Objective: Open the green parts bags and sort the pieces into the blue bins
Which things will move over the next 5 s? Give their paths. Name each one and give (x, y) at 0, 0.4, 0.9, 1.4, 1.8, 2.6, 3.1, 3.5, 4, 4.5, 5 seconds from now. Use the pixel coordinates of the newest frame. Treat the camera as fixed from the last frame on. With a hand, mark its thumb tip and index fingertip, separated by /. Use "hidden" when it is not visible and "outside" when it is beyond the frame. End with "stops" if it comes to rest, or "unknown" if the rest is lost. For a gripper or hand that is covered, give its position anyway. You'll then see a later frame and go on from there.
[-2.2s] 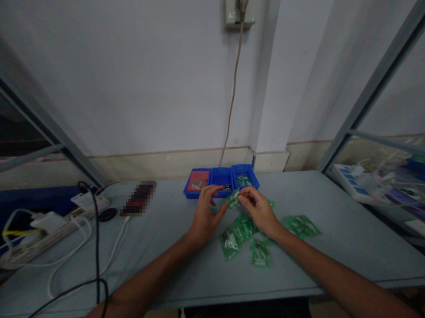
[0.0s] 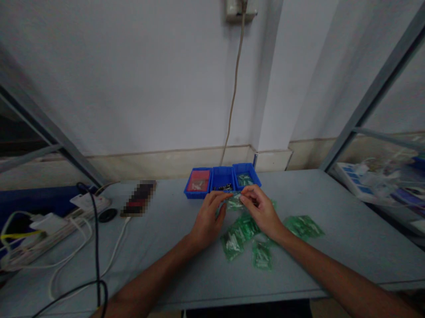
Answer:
left hand: (225, 205)/(233, 196) (224, 200)/(227, 199) (224, 201)/(225, 205) (225, 201)/(222, 210) (226, 201)/(223, 212) (225, 210)/(233, 197) (231, 208)/(233, 200) (226, 203)/(230, 208) (230, 206)/(229, 207) (227, 203)/(231, 202) (227, 204)/(232, 202)

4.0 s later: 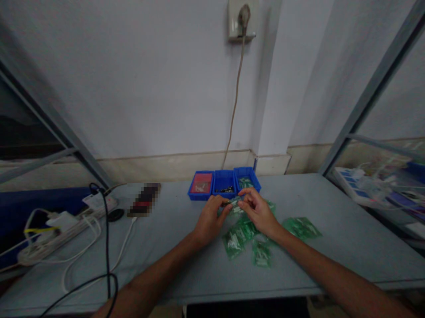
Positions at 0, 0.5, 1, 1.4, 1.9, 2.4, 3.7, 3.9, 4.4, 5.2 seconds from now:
left hand: (231, 206)/(231, 208) (228, 203)/(232, 202) (229, 204)/(233, 203) (231, 207)/(234, 202) (233, 210)/(232, 199) (226, 202)/(231, 202) (227, 209)/(236, 199) (230, 206)/(233, 200) (230, 204)/(230, 199) (228, 202)/(227, 206)

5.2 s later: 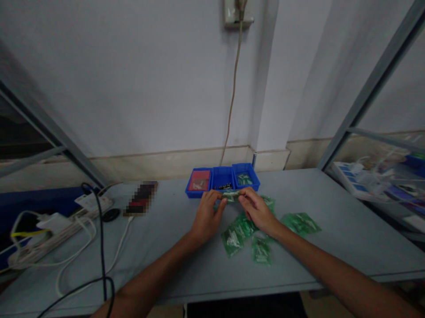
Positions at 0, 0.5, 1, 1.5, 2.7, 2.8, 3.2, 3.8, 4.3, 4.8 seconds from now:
small green parts bag: (230, 196) (235, 194) (245, 180) stops
left hand: (226, 200)/(225, 204) (225, 202)/(224, 191) (224, 206)/(218, 205) (228, 210)/(219, 204) (230, 203)/(227, 191) (232, 204)/(231, 200) (230, 202)/(226, 208) (231, 205)/(230, 202) (232, 206)/(230, 208) (234, 210)/(234, 207)
right hand: (239, 197)/(238, 199) (243, 193)/(242, 192) (251, 186)/(250, 179) (252, 186)/(255, 175) (236, 205)/(238, 204) (237, 202)/(239, 199) (234, 204)/(236, 205) (236, 202)/(237, 203) (236, 202)/(239, 205) (235, 205)/(236, 204)

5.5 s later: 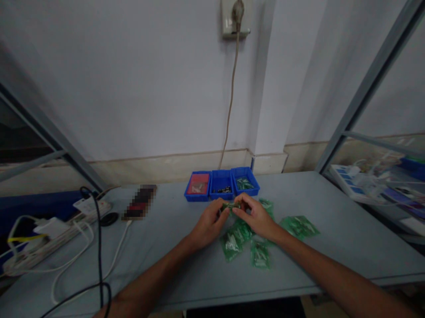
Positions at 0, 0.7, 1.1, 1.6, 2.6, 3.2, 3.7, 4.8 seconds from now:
left hand: (230, 209)/(232, 213) (225, 204)/(225, 194) (228, 205)/(225, 212) (222, 204)/(230, 200) (228, 212)/(233, 199) (227, 204)/(225, 216) (229, 206)/(227, 211) (231, 209)/(231, 214)
right hand: (233, 208)/(235, 207) (236, 202)/(238, 198) (239, 198)/(240, 212) (239, 201)/(237, 203) (238, 199)/(238, 197) (235, 206)/(234, 202) (234, 206)/(234, 206) (235, 206)/(235, 210)

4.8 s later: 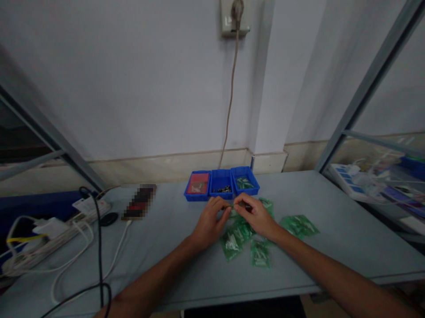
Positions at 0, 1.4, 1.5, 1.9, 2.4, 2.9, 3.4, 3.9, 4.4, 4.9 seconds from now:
left hand: (231, 209)/(230, 214) (227, 206)/(223, 212) (227, 206)/(224, 212) (228, 207)/(226, 212) (230, 207)/(227, 211) (231, 208)/(229, 211) (230, 207)/(226, 212) (230, 207)/(228, 209) (231, 209)/(228, 209) (232, 212)/(230, 200)
right hand: (234, 206)/(235, 209) (231, 210)/(240, 215) (231, 209)/(240, 214) (232, 207)/(237, 212) (233, 207)/(237, 213) (233, 208)/(237, 211) (232, 207)/(235, 212) (233, 208)/(236, 211) (232, 207)/(232, 206) (236, 203)/(238, 199)

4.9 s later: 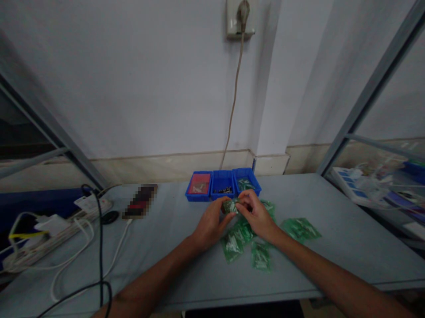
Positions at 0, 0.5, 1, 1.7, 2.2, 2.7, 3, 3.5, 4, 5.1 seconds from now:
small green parts bag: (230, 206) (231, 203) (231, 204) (231, 204) (241, 195) (247, 184) stops
green bag of white parts: (232, 248) (232, 248) (232, 248) (232, 248) (232, 248) (231, 242) (232, 235) (229, 226) (227, 215) (229, 216)
left hand: (233, 213)/(231, 201) (227, 204)/(227, 206) (227, 206)/(225, 196) (228, 204)/(223, 214) (230, 206)/(228, 221) (242, 237)/(239, 222) (243, 234)/(238, 219) (236, 224)/(230, 219) (230, 209)/(230, 202) (231, 211)/(228, 215)
right hand: (237, 204)/(240, 200) (238, 203)/(236, 206) (238, 204)/(238, 204) (240, 204)/(235, 204) (242, 197)/(244, 199) (253, 188)/(251, 182) (250, 191)/(249, 184) (238, 201)/(237, 205) (237, 203)/(237, 210) (236, 207)/(239, 214)

